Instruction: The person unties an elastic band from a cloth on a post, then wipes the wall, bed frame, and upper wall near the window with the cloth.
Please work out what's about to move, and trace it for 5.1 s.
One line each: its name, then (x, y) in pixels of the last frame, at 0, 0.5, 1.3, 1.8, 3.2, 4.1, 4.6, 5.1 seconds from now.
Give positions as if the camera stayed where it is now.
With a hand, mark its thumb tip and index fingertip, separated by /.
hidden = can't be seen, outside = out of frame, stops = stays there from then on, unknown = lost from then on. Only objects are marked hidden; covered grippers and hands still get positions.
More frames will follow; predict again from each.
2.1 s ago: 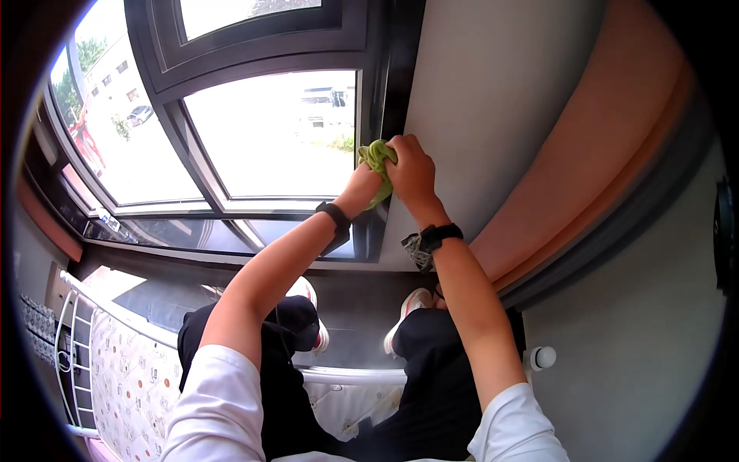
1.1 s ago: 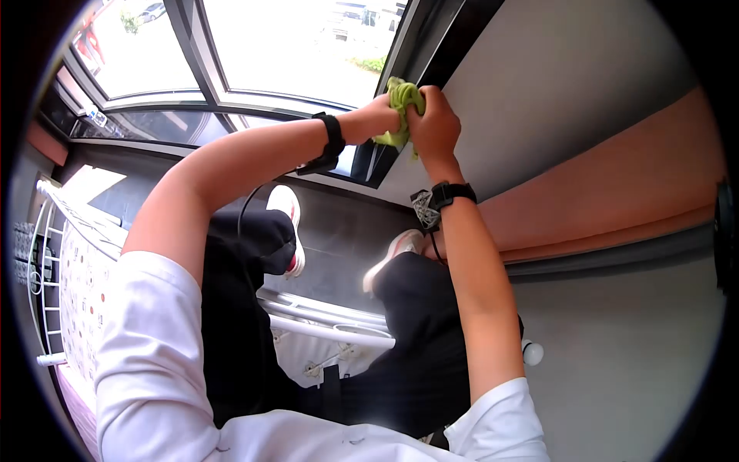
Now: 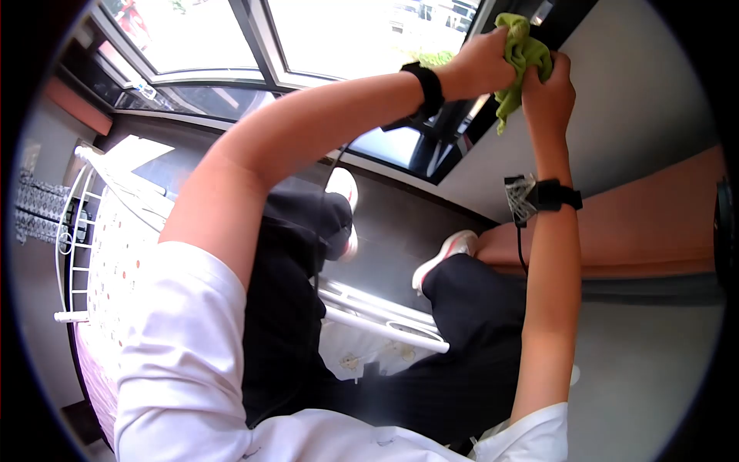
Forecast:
green cloth: (521, 54) (521, 53) (528, 60) (546, 35) (562, 29) (542, 51) (512, 66) (499, 69)
left hand: (510, 68)/(507, 50) (505, 70)/(509, 46) (515, 86)/(506, 59) (520, 63)/(524, 34) (547, 16)/outside (528, 55)/(521, 39) (515, 102)/(501, 84) (506, 103)/(499, 94)
right hand: (530, 60)/(543, 54) (531, 62)/(542, 55) (533, 68)/(545, 69) (575, 45)/(593, 37) (575, 48)/(595, 42) (548, 67)/(567, 59) (525, 83)/(542, 70) (510, 83)/(532, 73)

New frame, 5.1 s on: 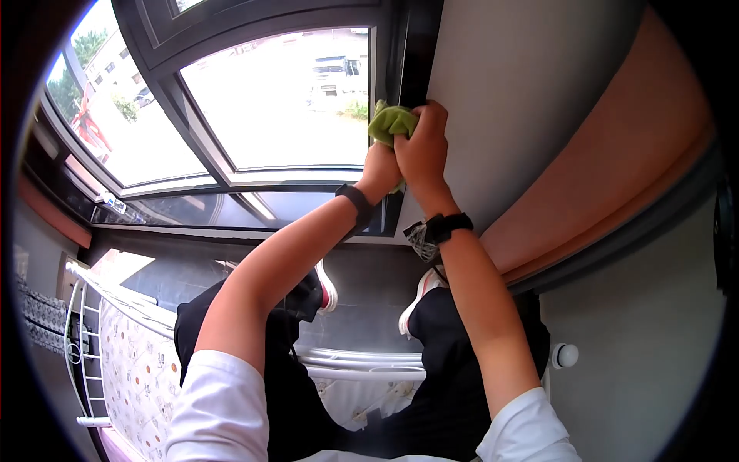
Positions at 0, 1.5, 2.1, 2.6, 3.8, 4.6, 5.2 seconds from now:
green cloth: (391, 122) (390, 125) (392, 109) (386, 107) (393, 75) (386, 108) (389, 109)
left hand: (409, 149)/(403, 142) (409, 136)/(411, 123) (419, 132)/(420, 114) (406, 130)/(410, 118) (421, 101)/(427, 89) (413, 122)/(417, 110) (418, 138)/(419, 125)
right hand: (402, 132)/(417, 115) (394, 138)/(398, 115) (396, 112)/(405, 91) (381, 124)/(390, 100) (404, 98)/(406, 71) (396, 126)/(398, 103) (399, 123)/(406, 102)

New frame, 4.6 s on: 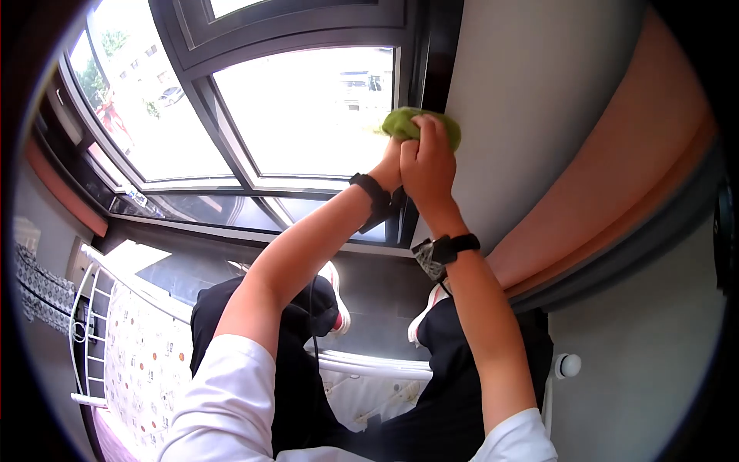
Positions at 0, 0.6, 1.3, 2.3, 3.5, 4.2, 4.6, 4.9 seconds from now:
green cloth: (408, 124) (411, 125) (412, 125) (431, 120) (157, 352) (176, 327) stops
left hand: (431, 138)/(436, 127) (436, 153)/(437, 141) (429, 151)/(432, 139) (431, 147)/(410, 124) (158, 410)/(149, 398) (224, 450)/(205, 443) (224, 450)/(205, 442) (232, 454)/(217, 453)
right hand: (416, 140)/(419, 120) (419, 137)/(426, 119) (419, 143)/(425, 125) (451, 131)/(454, 129) (137, 313)/(127, 314) (159, 312)/(158, 292) (156, 312)/(165, 301) (156, 311)/(164, 301)

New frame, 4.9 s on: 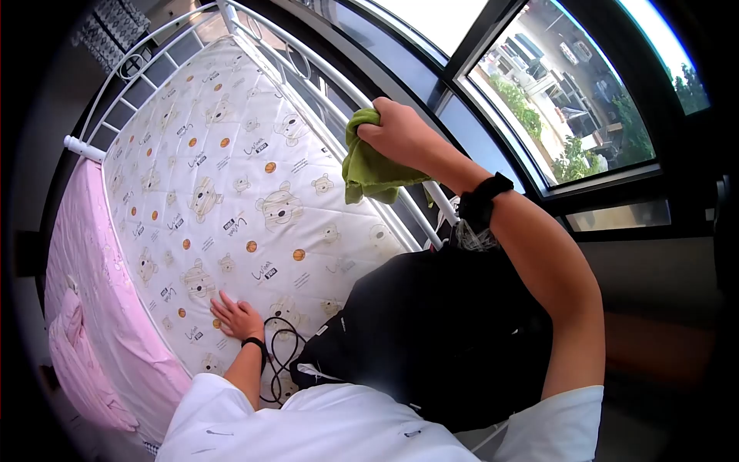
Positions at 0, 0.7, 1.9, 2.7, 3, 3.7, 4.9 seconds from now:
green cloth: (372, 164) (361, 161) (423, 211) (431, 205) (432, 203) (436, 203) (524, 182)
left hand: (238, 303)/(219, 292) (240, 303)/(221, 291) (239, 302)/(220, 290) (238, 302)/(221, 291) (233, 303)/(216, 298) (409, 202)/(409, 204) (522, 162)/(520, 180)
right hand: (361, 128)/(374, 123) (365, 128)/(367, 124) (440, 208)/(442, 211) (442, 243)/(459, 225) (435, 247)/(449, 229) (428, 244)/(439, 231) (543, 170)/(531, 167)

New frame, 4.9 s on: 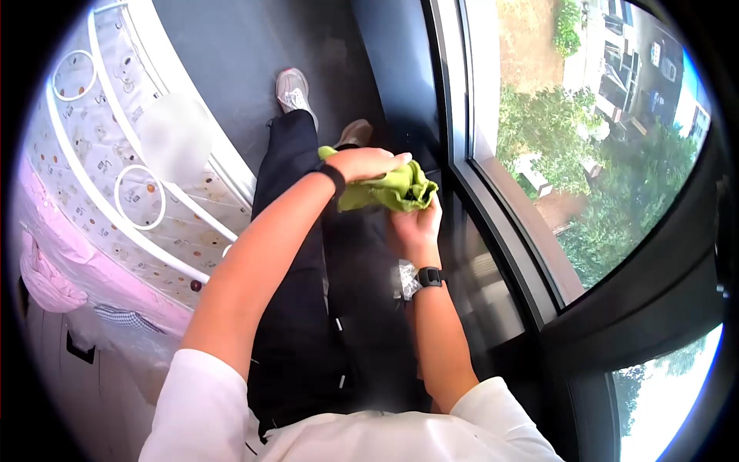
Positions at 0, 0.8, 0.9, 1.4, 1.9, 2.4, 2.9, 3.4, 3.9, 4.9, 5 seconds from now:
green cloth: (387, 187) (380, 126) (362, 64) (362, 8) (592, 256) outside outside outside outside stops
left hand: (402, 166)/(393, 174) (364, 124)/(362, 127) (338, 72)/(338, 76) (301, 4)/(301, 9) (595, 245)/(582, 201) outside outside outside outside outside outside
right hand: (430, 186)/(417, 172) (417, 94)/(417, 97) (391, 32)/(390, 34) (402, 26)/(409, 17) (557, 318)/(603, 273) outside outside outside outside outside outside

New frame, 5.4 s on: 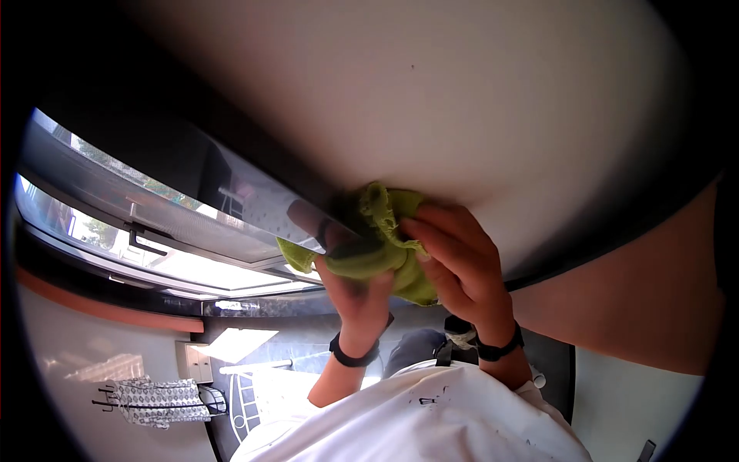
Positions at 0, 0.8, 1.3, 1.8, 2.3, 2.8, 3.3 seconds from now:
green cloth: (379, 245) (378, 246) (390, 249) (383, 247) (406, 260) (398, 258) (402, 267)
left hand: (389, 269)/(324, 230) (410, 286)/(408, 243) (421, 273)/(416, 245) unknown
right hand: (412, 262)/(402, 223) (412, 237)/(398, 218) (415, 251)/(410, 221) (411, 249)/(397, 212) (418, 264)/(425, 240) (444, 295)/(453, 276) (443, 291)/(462, 262)

